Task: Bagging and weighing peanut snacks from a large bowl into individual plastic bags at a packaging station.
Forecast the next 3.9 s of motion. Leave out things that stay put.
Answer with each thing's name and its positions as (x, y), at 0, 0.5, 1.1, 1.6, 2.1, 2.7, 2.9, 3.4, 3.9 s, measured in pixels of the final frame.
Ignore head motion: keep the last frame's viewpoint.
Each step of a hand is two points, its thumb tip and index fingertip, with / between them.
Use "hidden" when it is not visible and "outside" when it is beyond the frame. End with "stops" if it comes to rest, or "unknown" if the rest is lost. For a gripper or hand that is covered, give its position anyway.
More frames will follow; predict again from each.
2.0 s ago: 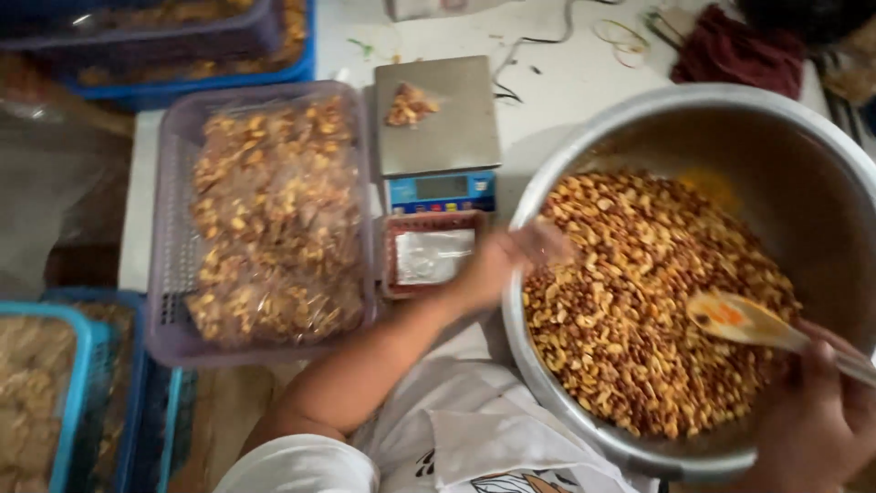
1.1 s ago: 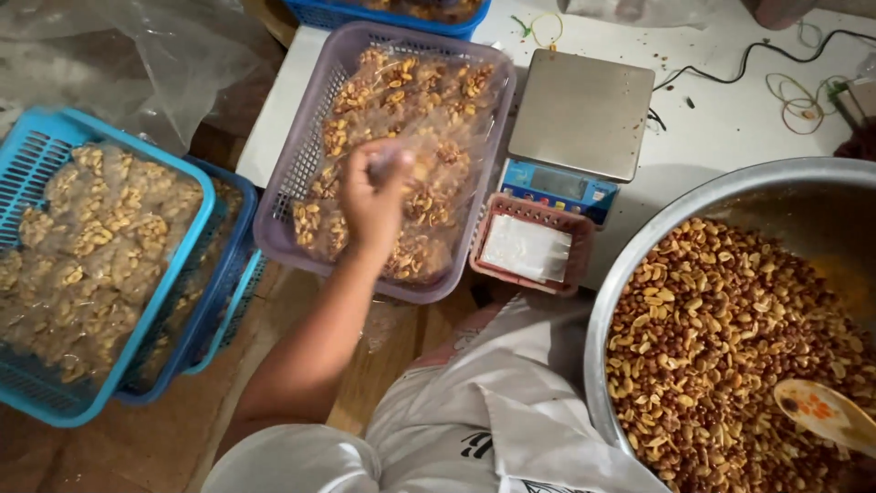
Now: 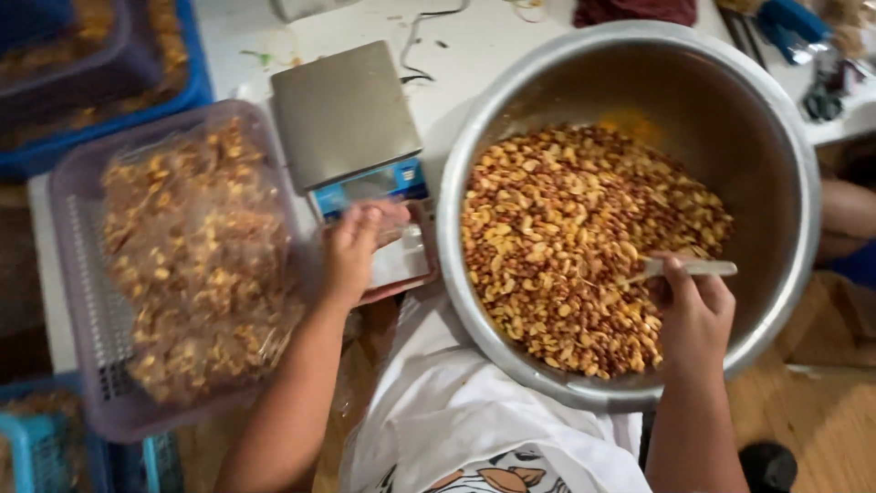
plastic spoon with orange pattern: (657, 270) (664, 258) (610, 284) (648, 262) (607, 272) (638, 260) (637, 258) (634, 242) (659, 232)
small clear peanut bag: (383, 219) (569, 279) (422, 129) (370, 141) stops
small clear peanut bag: hidden hidden hidden hidden hidden (370, 212) (443, 232) (556, 265) (568, 264)
left hand: (378, 216)/(395, 219) (577, 300)/(575, 283) (428, 129)/(433, 131) (377, 264)/(384, 249) (393, 268)/(383, 245) (355, 215)/(392, 192) (453, 229)/(475, 225) (562, 289)/(567, 272) (575, 296)/(575, 254)
right hand: (672, 260)/(654, 261) (706, 271)/(689, 269) (623, 278)/(613, 293) (669, 254)/(655, 253) (617, 265)/(604, 273) (654, 253)/(640, 250) (655, 249)/(640, 244) (665, 243)/(644, 237) (684, 228)/(666, 223)

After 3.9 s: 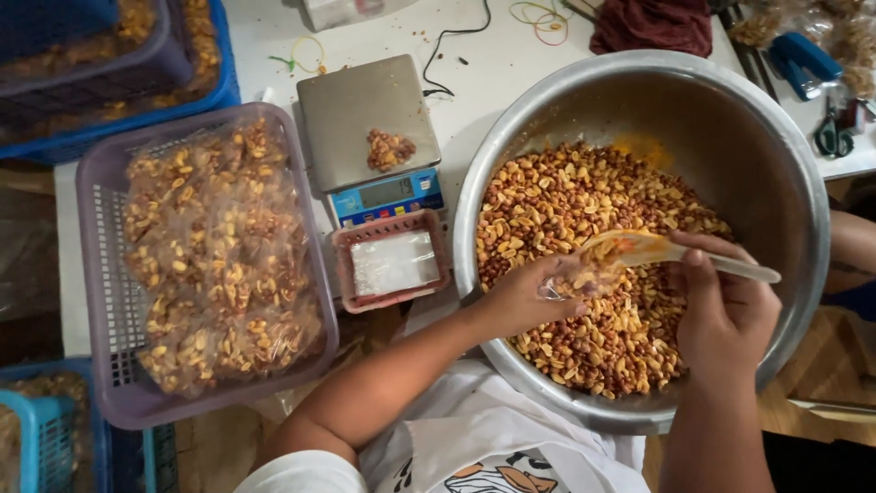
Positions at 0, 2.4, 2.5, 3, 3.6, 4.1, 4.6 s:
plastic spoon with orange pattern: (671, 252) hidden (687, 315) (658, 279) (697, 247) (703, 247) (719, 275)
small clear peanut bag: (578, 279) (355, 122) stops
small clear peanut bag: hidden hidden hidden hidden (543, 270) (570, 275) (347, 107)
left hand: (585, 311)/(586, 270) (403, 261)/(408, 255) (394, 269)/(413, 256) (393, 264)/(399, 262) (548, 289)/(552, 278) (559, 282)/(571, 270) (385, 152)/(364, 108)

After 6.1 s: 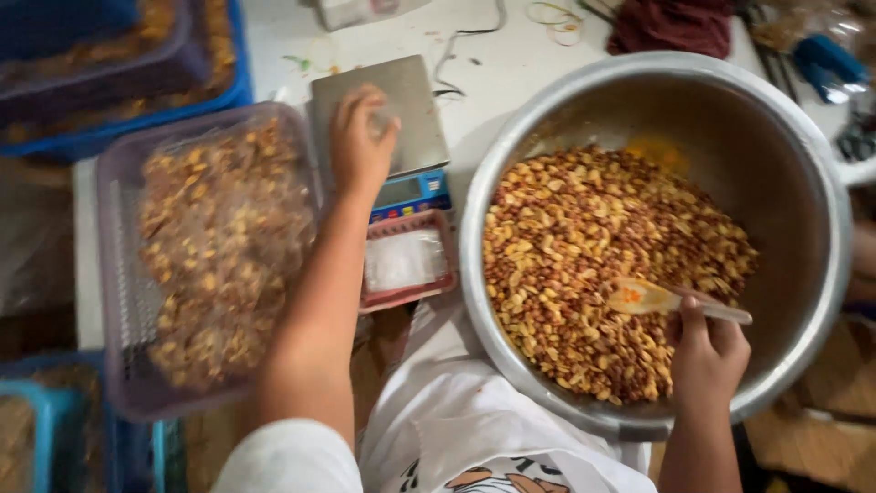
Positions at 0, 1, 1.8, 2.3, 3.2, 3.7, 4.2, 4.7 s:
plastic spoon with orange pattern: (673, 301) (731, 284) hidden hidden (678, 315) (672, 287) (706, 262) (693, 251)
small clear peanut bag: (365, 120) (365, 120) (381, 132) hidden hidden hidden hidden hidden
small clear peanut bag: hidden (604, 302) (381, 128) hidden hidden hidden hidden hidden
small clear peanut bag: hidden hidden hidden hidden hidden hidden (561, 270) (578, 272)
left hand: (390, 120)/(379, 101) (591, 339)/(618, 275) (372, 130)/(368, 108) (161, 275)/(149, 266) (406, 281)/(404, 249) (397, 271)/(400, 268) (555, 294)/(563, 284) (578, 277)/(596, 263)
right hand: (691, 299)/(676, 292) (761, 279)/(746, 270) unknown

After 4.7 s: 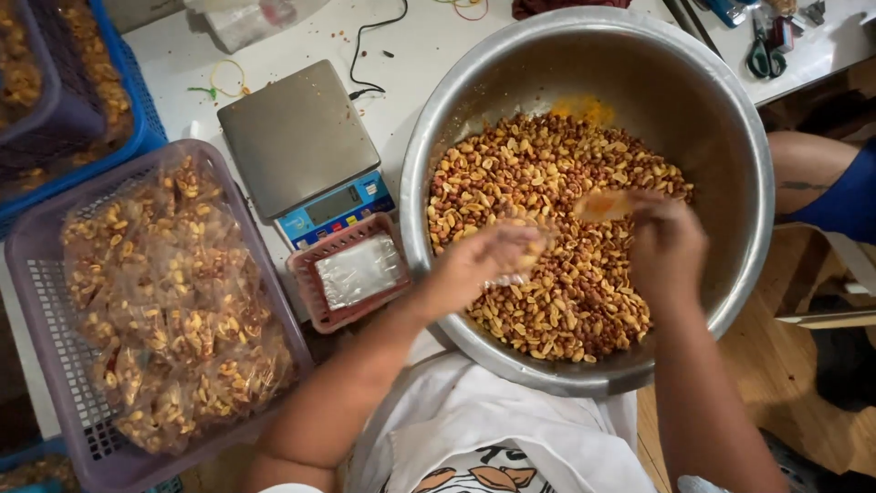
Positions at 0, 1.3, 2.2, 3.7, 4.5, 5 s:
plastic spoon with orange pattern: (630, 205) (614, 238) (666, 249) (624, 271) (628, 241) (672, 249)
small clear peanut bag: (517, 253) (315, 166) (315, 166) (484, 271) (291, 168) (291, 168)
small clear peanut bag: hidden (355, 219) (358, 148) (276, 145) (289, 321) hidden
left hand: (521, 257)/(536, 239) (381, 234)/(386, 234) (364, 148)/(388, 155) (470, 249)/(487, 263) (282, 305)/(267, 275) (328, 342)/(257, 314)
right hand: (642, 215)/(629, 205) (622, 230)/(606, 229) (689, 255)/(680, 243) (635, 265)/(628, 263) (661, 231)/(647, 229) (698, 235)/(688, 236)

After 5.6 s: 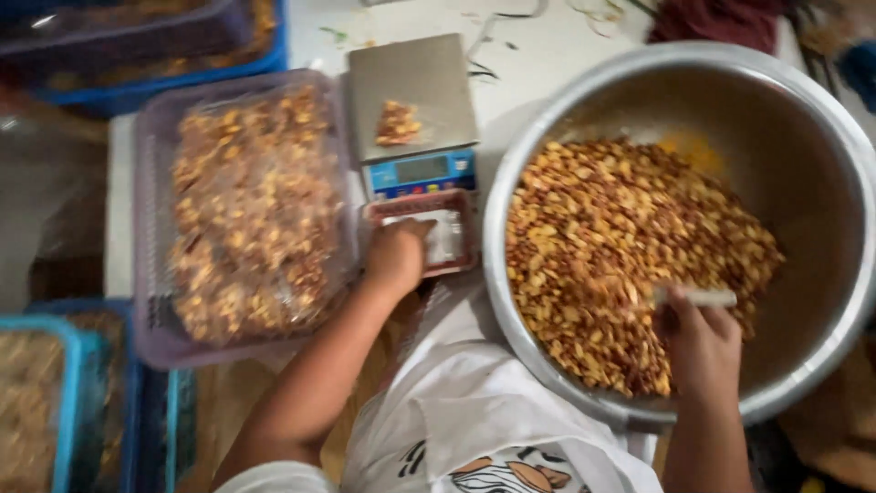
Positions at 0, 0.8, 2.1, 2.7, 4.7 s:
plastic spoon with orange pattern: (664, 296) (700, 262) hidden (698, 327) (739, 279)
small clear peanut bag: (398, 125) (398, 125) (280, 268) hidden hidden
small clear peanut bag: hidden (605, 283) (387, 100) (387, 100) hidden
left hand: (429, 244)/(436, 223) (597, 310)/(607, 287) (281, 259)/(275, 258) (428, 251)/(426, 238) (439, 135)/(410, 84)
right hand: (675, 289)/(663, 295) (715, 267)/(697, 256) unknown

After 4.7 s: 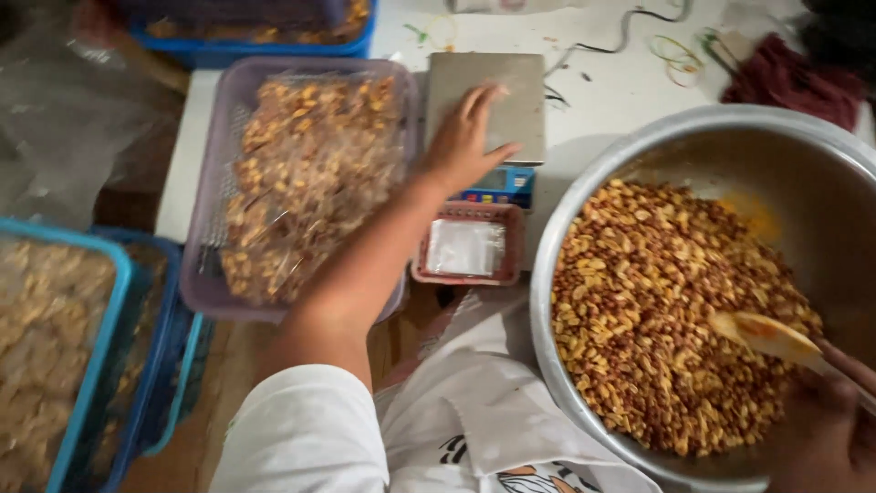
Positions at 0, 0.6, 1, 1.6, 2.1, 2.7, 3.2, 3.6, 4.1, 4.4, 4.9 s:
plastic spoon with orange pattern: (794, 349) hidden hidden (725, 347) (680, 349) (807, 328) (775, 360) (723, 367) (781, 352) (791, 352) (816, 382)
small clear peanut bag: (490, 93) (461, 136) (461, 136) (461, 136) (461, 136) (461, 136) (461, 136) (471, 136) (629, 323) (638, 344) (523, 104)
small clear peanut bag: hidden hidden hidden (488, 210) (630, 222) (690, 306) (612, 145) (526, 120) (526, 120) (526, 120) hidden
left hand: (511, 148)/(496, 93) (317, 266)/(297, 243) (456, 268)/(454, 232) (465, 215)/(468, 212) (554, 209)/(580, 203) (643, 332)/(646, 320) (585, 162)/(593, 163) (506, 152)/(484, 119) (625, 346)/(655, 326) (629, 374)/(669, 330) (538, 113)/(544, 112)

